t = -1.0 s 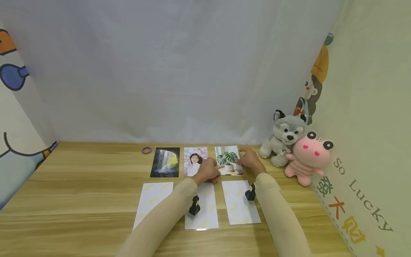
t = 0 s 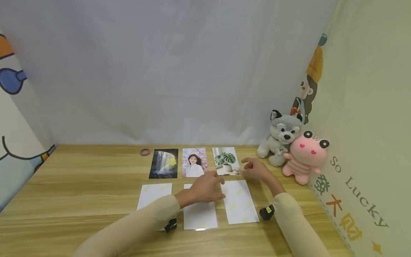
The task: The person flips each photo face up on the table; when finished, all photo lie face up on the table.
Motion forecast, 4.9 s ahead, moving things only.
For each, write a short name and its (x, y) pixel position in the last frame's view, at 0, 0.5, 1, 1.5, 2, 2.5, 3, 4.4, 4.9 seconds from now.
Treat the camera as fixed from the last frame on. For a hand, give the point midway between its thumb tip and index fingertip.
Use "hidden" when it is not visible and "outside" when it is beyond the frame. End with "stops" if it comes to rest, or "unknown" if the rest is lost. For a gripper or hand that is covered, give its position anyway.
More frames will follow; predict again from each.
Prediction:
parrot photo: (240, 201) (240, 201) (239, 201) (240, 200) (242, 194) (242, 189) (239, 182) (231, 179) (227, 175)
left hand: (221, 186) (228, 206) (227, 208) (227, 210) (235, 199) (243, 198) (240, 185) (220, 170) (216, 166)
right hand: (237, 164) (237, 178) (236, 175) (236, 178) (239, 172) (242, 168) (240, 161) (243, 163) (241, 166)

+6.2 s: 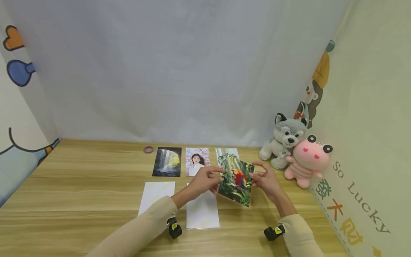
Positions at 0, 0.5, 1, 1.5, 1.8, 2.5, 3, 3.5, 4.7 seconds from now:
parrot photo: (236, 181) (238, 185) (240, 193) (241, 198) stops
left hand: (221, 172) (223, 181) (227, 193) (228, 198) (228, 199) (224, 195) (202, 203) (193, 213) (200, 208)
right hand: (246, 166) (245, 166) (243, 173) (242, 178) (242, 179) (239, 171) (216, 178) (205, 183) (207, 179)

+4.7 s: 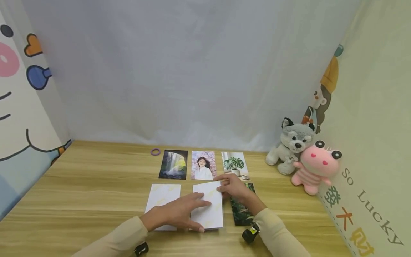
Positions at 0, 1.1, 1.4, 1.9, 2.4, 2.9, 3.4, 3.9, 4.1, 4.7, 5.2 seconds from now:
aurora photo with people: (208, 205) (210, 191) (207, 189) (204, 181) (201, 176) (202, 178) (206, 181) (206, 188) (205, 191) (204, 197) (204, 203)
left hand: (205, 211) (207, 191) (204, 188) (200, 176) (194, 167) (195, 168) (191, 165) (191, 177) (191, 179) (189, 186) (189, 195)
right hand: (212, 182) (215, 170) (215, 168) (219, 164) (212, 170) (212, 172) (218, 171) (217, 171) (216, 172) (214, 175) (212, 182)

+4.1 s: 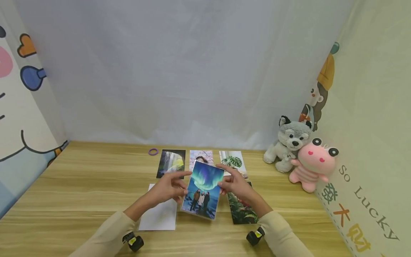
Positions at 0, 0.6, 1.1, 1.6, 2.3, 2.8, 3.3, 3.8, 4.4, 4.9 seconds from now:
aurora photo with people: (203, 190) (202, 196) (202, 203) stops
left hand: (188, 178) (187, 186) (187, 195) (189, 197) (189, 196) (183, 187) (162, 203) (158, 211) (158, 209) (163, 204)
right hand: (214, 171) (212, 174) (210, 181) (211, 183) (212, 184) (208, 178) (187, 177) (174, 180) (170, 181) (172, 178)

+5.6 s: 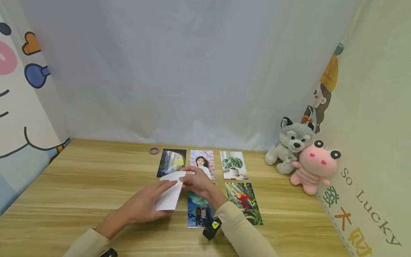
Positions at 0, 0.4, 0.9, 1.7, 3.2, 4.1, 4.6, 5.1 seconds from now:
sunlit spiky plant photo: (169, 191) (170, 184) (168, 183) (165, 183) (166, 178) (166, 186) (160, 201) (162, 205)
left hand: (174, 193) (170, 187) (170, 177) (160, 171) (156, 166) (156, 182) (154, 197) (155, 202)
right hand: (178, 172) (180, 165) (182, 161) (183, 166) (183, 170) (183, 169) (176, 178) (175, 182)

